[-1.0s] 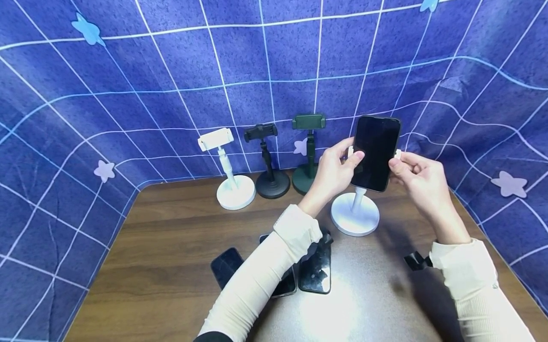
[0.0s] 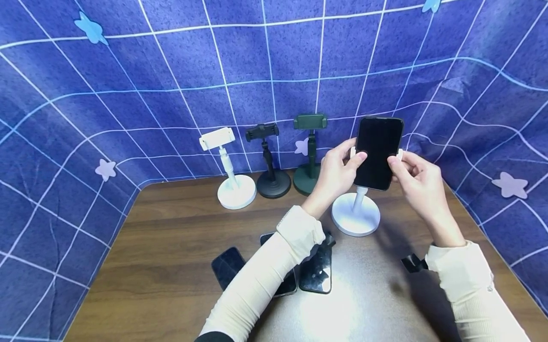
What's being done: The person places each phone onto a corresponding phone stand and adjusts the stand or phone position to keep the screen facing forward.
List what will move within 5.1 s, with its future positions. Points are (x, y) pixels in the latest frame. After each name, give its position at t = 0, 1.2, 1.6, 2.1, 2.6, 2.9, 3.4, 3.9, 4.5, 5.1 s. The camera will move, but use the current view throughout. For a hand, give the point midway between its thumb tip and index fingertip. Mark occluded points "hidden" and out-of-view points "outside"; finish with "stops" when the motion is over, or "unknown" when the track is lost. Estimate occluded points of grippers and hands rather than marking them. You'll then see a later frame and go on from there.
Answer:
left hand: (358, 145) (347, 188) (321, 178) (303, 158) (306, 143) (306, 137) (307, 140) (307, 145) (307, 151) (307, 150)
right hand: (383, 159) (357, 199) (330, 204) (310, 192) (308, 188) (311, 190) (311, 191) (310, 195) (309, 196) (310, 200)

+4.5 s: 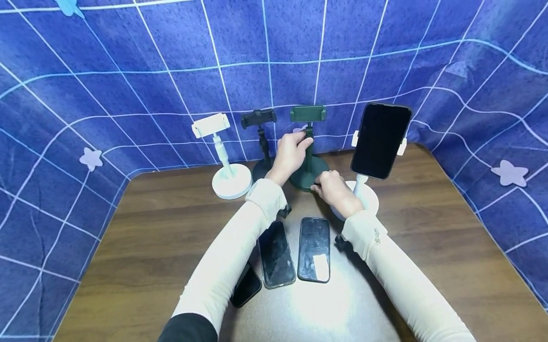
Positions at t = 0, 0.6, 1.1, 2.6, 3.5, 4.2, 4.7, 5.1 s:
dark green phone stand: (309, 147) (309, 150) (309, 151) (307, 158) (306, 164) (307, 167) (307, 169) (307, 172)
left hand: (305, 140) (305, 138) (305, 141) (303, 146) (301, 151) (303, 153) (302, 156) (302, 159)
right hand: (307, 186) (308, 190) (309, 193) (310, 199) (309, 205) (311, 207) (311, 209) (311, 212)

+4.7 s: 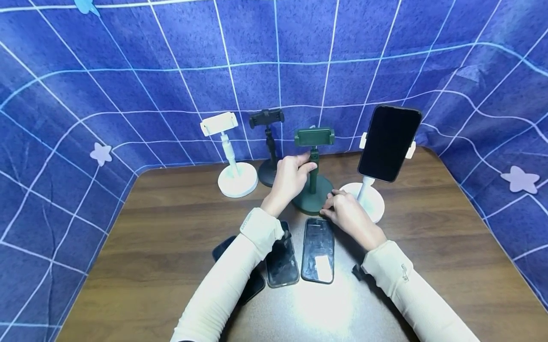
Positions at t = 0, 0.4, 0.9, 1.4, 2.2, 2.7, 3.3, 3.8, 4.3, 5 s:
dark green phone stand: (313, 170) (315, 175) (317, 180) (317, 181) (311, 169) stops
black smartphone with gray rim: (318, 250) (318, 250) (318, 250) (318, 250) (318, 250) (318, 250) (319, 251) (318, 250) (318, 243) (318, 218)
left hand: (309, 156) (308, 159) (308, 161) (305, 168) (308, 228) (311, 265) (298, 279) (296, 280) (297, 274) (292, 243)
right hand: (316, 210) (316, 212) (316, 215) (318, 214) (320, 217) (322, 225) (321, 227) (319, 222) (319, 214) (324, 186)

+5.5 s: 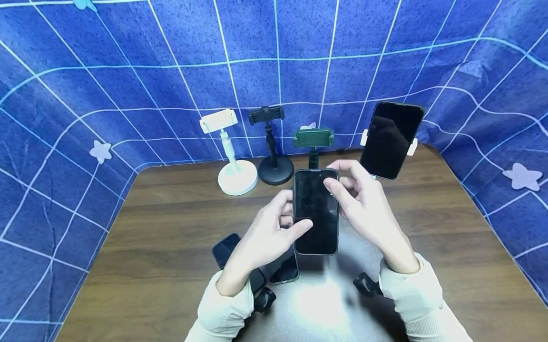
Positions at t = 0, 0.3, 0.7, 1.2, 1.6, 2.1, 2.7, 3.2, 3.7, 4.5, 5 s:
black smartphone with gray rim: (316, 212) (316, 210) (313, 209) (313, 206) (311, 204) (303, 204) (297, 201) (296, 200) (295, 197) (303, 187) (299, 185)
left hand: (303, 211) (302, 209) (300, 209) (299, 207) (296, 204) (290, 203) (283, 202) (281, 200) (280, 199) (289, 207) (283, 205)
right hand: (322, 175) (324, 172) (322, 176) (318, 180) (316, 182) (311, 189) (307, 199) (303, 203) (303, 204) (310, 195) (307, 197)

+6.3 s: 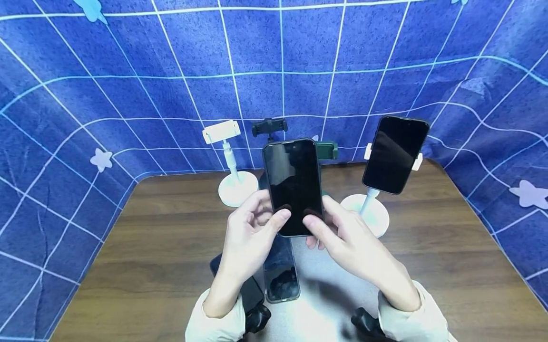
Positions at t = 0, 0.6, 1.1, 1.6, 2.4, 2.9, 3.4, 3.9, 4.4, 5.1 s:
black smartphone with gray rim: (295, 187) (298, 183) (304, 183) (308, 179) (322, 169) (323, 154) (320, 150) (318, 150) stops
left hand: (281, 205) (286, 201) (288, 195) (290, 192) (292, 183) (285, 156) (296, 144) (302, 146) stops
right hand: (300, 222) (302, 214) (304, 211) (318, 197) (329, 180) (330, 162) (327, 159) (324, 161) (325, 162) (332, 155)

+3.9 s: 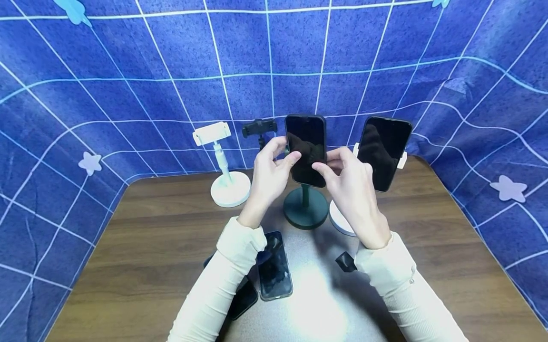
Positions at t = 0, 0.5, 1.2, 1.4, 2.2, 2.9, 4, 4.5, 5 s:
right hand: (313, 162) (314, 162) (320, 155) (320, 155) (321, 159) (323, 159) (320, 151) (318, 157) (319, 155)

